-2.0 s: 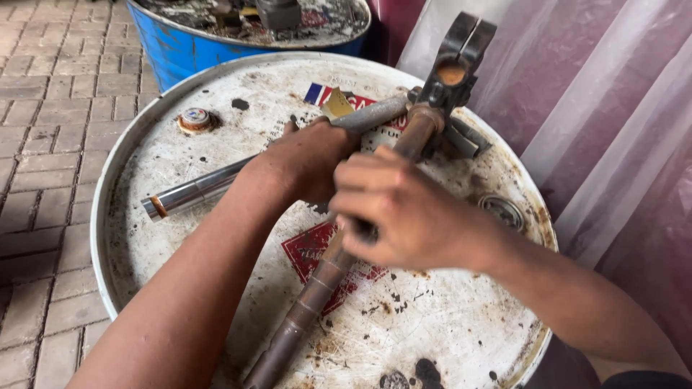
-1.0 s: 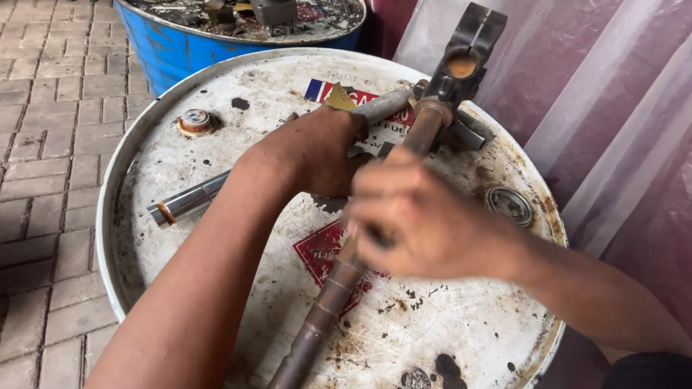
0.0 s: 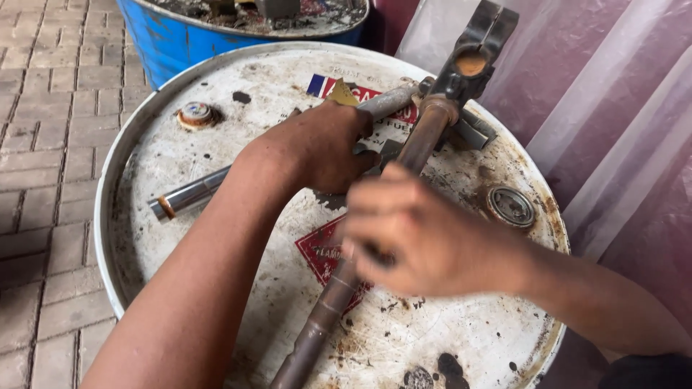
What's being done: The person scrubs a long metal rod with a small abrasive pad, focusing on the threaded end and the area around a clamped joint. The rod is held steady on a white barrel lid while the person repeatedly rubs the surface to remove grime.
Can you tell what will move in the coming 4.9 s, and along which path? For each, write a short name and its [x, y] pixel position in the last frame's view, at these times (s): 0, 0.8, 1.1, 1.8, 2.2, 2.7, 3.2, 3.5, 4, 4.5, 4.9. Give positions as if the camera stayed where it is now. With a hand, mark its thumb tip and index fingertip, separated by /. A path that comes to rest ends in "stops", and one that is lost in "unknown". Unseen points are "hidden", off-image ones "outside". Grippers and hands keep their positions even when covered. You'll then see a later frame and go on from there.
small folded abrasive pad: [377, 254] [390, 208] [391, 213] [397, 204] [388, 232] [388, 241] [388, 274] [389, 257] [391, 209] [387, 255] [389, 240]
left hand: [370, 160]/[361, 152] [348, 171]/[359, 151] [360, 167]/[361, 144] [356, 163]/[356, 150] [363, 157]/[355, 148] [365, 155]/[359, 147] [365, 155]/[359, 140] [361, 156]/[356, 146] [349, 169]/[359, 147] [361, 163]/[357, 154] [357, 173]/[360, 145]
right hand: [345, 254]/[353, 259] [363, 210]/[368, 218] [367, 208]/[366, 212] [373, 193]/[369, 191] [366, 215]/[365, 220] [356, 234]/[363, 240] [347, 260]/[347, 264] [351, 253]/[356, 258] [365, 203]/[361, 198] [348, 260]/[355, 266] [356, 241]/[355, 244]

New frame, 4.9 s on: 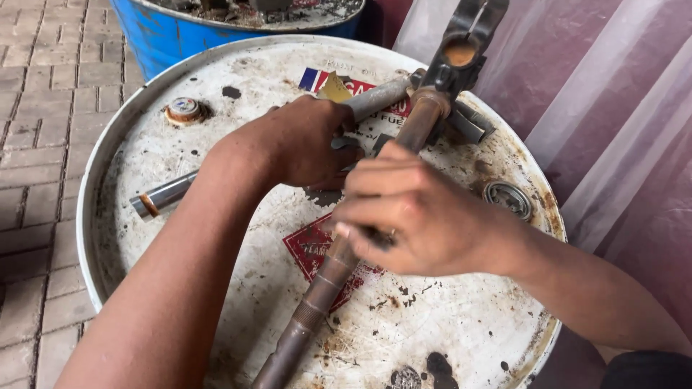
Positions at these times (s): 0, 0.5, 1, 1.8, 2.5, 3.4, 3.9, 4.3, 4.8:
small folded abrasive pad: [374, 236] [380, 249] [411, 177] [414, 224] [429, 174] [435, 173] [414, 135] [428, 106] [435, 102]
left hand: [346, 167]/[350, 138] [346, 166]/[348, 147] [357, 173]/[349, 157] [351, 158]/[356, 137] [352, 155]/[356, 138] [347, 156]/[353, 145] [402, 156]/[370, 139] [376, 264]/[364, 158] [430, 175]/[373, 133]
right hand: [340, 237]/[339, 240] [344, 262]/[337, 248] [374, 172]/[372, 163] [379, 233]/[369, 222] [392, 174]/[391, 182] [399, 177]/[391, 181] [417, 142]/[415, 139] [429, 111]/[437, 114] [436, 107]/[442, 107]

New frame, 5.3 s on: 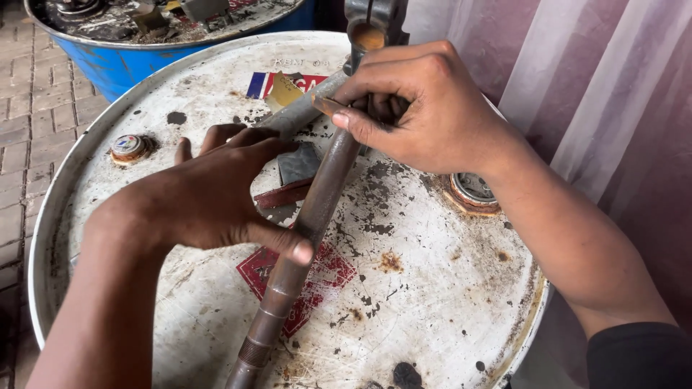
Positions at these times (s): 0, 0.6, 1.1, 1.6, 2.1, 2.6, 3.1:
small folded abrasive pad: [328, 106] [311, 125] [306, 129] [305, 148] [310, 151] [302, 170] [262, 257]
left hand: [313, 267]/[304, 131] [278, 275]/[275, 135] [299, 226]/[287, 128] [304, 259]/[293, 133] [307, 208]/[280, 132] [302, 184]/[309, 179] [253, 131]/[260, 120]
right hand: [328, 115]/[337, 110] [317, 139]/[318, 127] [313, 141]/[311, 128] [310, 159]/[310, 145] [319, 160]/[305, 143] [315, 177]/[296, 158] [273, 262]/[255, 259]

